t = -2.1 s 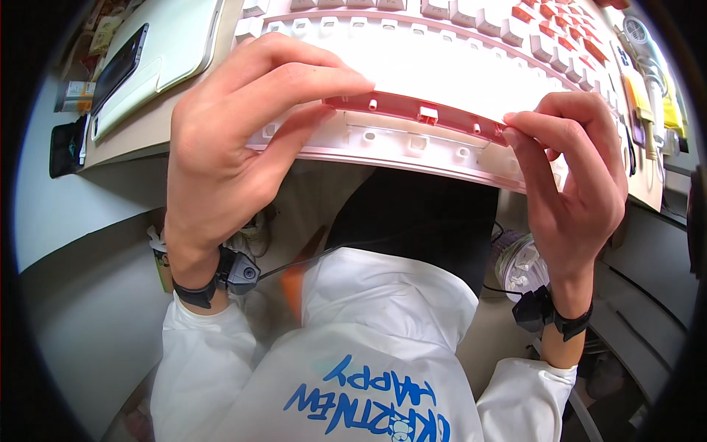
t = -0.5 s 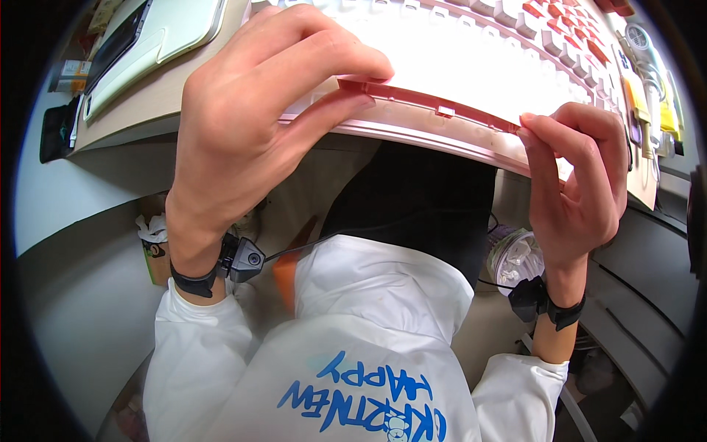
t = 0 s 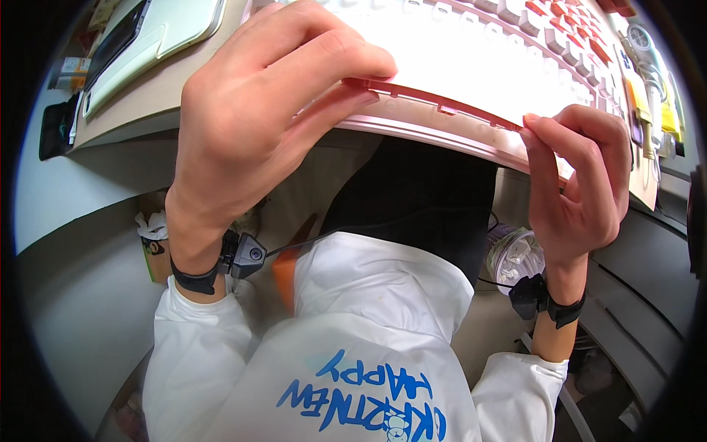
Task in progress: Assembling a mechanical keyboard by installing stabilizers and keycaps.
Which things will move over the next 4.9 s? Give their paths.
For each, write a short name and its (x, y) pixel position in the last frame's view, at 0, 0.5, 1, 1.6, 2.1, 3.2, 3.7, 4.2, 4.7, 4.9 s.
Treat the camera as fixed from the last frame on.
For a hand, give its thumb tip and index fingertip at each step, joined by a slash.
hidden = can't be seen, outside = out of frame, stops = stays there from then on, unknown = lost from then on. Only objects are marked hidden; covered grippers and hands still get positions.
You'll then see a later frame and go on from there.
right hand: (527, 128)/(535, 115) (534, 127)/(543, 115) (527, 128)/(543, 121) (532, 129)/(547, 125) (540, 130)/(552, 124) (534, 123)/(542, 111) (530, 125)/(539, 113) (523, 122)/(532, 113) stops

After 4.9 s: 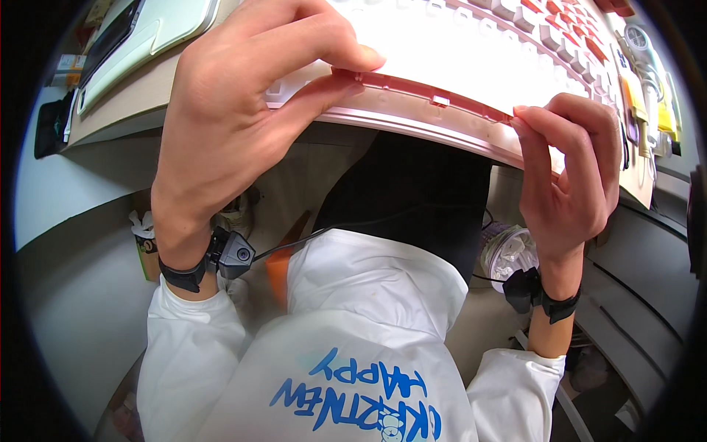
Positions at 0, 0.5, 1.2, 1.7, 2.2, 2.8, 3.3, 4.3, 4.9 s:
left hand: (335, 89)/(360, 66) (343, 93)/(366, 73) (337, 93)/(370, 69) (334, 91)/(365, 69) (322, 78)/(375, 56) (319, 85)/(372, 62) (332, 97)/(361, 82) (337, 83)/(363, 70) (338, 85)/(369, 65)
right hand: (517, 118)/(528, 110) (514, 123)/(528, 119) (511, 128)/(521, 123) (511, 123)/(521, 126) (524, 124)/(524, 120) (522, 123)/(522, 122) (513, 136)/(520, 146) (515, 123)/(517, 118) (512, 118)/(518, 110)

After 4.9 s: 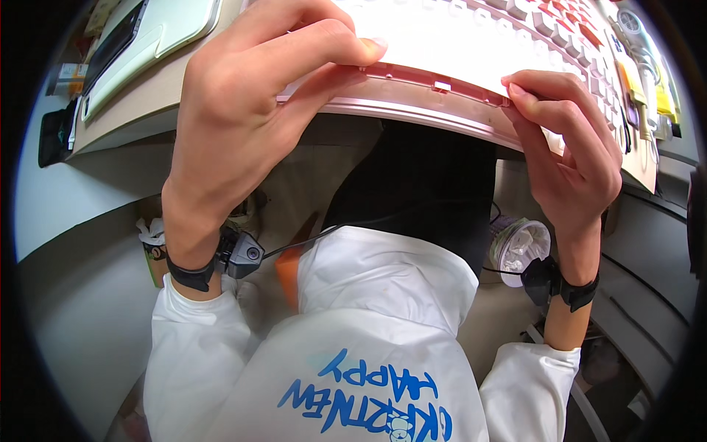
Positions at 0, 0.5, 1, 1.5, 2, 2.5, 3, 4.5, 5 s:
left hand: (345, 79)/(374, 58) (330, 75)/(369, 47) (324, 72)/(366, 45) (324, 75)/(365, 48) (323, 71)/(365, 42) unknown
right hand: (513, 105)/(519, 96) (520, 106)/(519, 92) (520, 103)/(514, 89) (523, 108)/(517, 91) (524, 110)/(521, 95) (521, 107)/(518, 101) (519, 107)/(516, 97) (508, 111)/(522, 118) (507, 115)/(517, 119)

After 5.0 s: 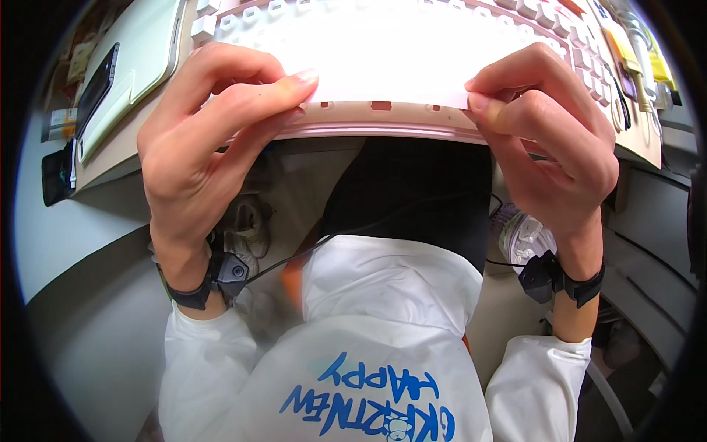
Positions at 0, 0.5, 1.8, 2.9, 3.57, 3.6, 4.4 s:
pink and white spacebar keycap: (381, 91) (397, 84) (408, 88) (415, 100) (360, 93) (312, 81) (272, 70)
left hand: (278, 116)/(300, 87) (283, 110)/(326, 75) (293, 110)/(331, 74) (329, 191)/(287, 85) (298, 178)/(258, 85) (264, 162)/(235, 81) (182, 124)/(178, 78)
right hand: (477, 108)/(486, 112) (492, 102)/(501, 106) (496, 103)/(503, 107) (535, 120)/(516, 86) (522, 122)/(513, 73) (518, 116)/(510, 67) (480, 153)/(451, 108)

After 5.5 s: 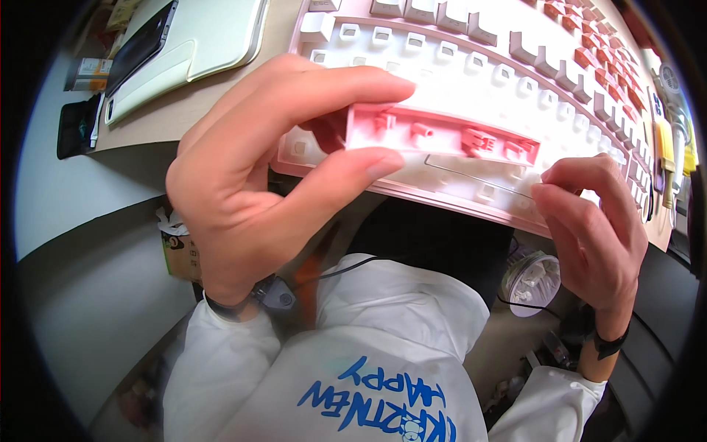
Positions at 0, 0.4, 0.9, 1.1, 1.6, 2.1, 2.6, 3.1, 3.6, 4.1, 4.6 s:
pink and white spacebar keycap: (458, 137) (499, 141) (503, 145) (496, 158) (471, 161) (470, 163) (468, 163) stops
left hand: (376, 173)/(378, 87) (402, 154)/(437, 75) (377, 158)/(406, 91) (390, 162)/(424, 100) (396, 167)/(430, 120) (396, 164)/(432, 123) (401, 163)/(439, 125) (398, 160)/(442, 125) (401, 174)/(439, 113) (398, 181)/(434, 116) (396, 190)/(432, 118)
right hand: (545, 206)/(542, 189) (563, 212)/(586, 147) (558, 174)/(541, 139) (555, 181)/(533, 148) (536, 180)/(513, 151) (535, 184)/(510, 158) (533, 188)/(509, 164) (531, 194)/(508, 167) (523, 202)/(505, 174) (532, 195)/(506, 168) (538, 200)/(507, 176)

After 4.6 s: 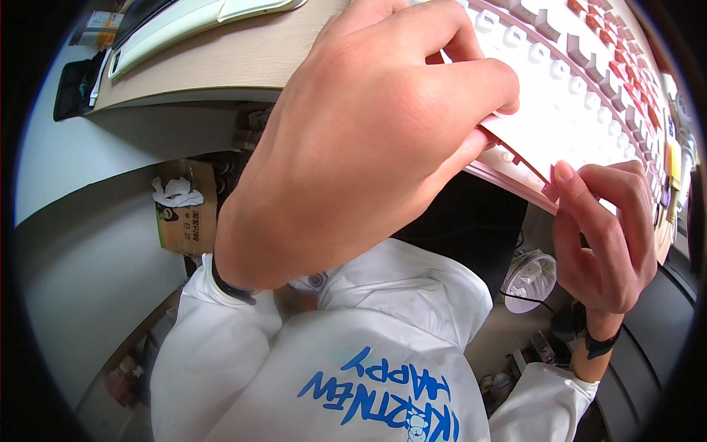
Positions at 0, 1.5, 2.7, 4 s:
left hand: (455, 163)/(505, 95) (433, 170)/(490, 107) (436, 152)/(495, 101) (432, 158)/(488, 106)
right hand: (572, 193)/(560, 164) (555, 187)/(548, 161) (561, 189)/(549, 163) (554, 189)/(558, 169)

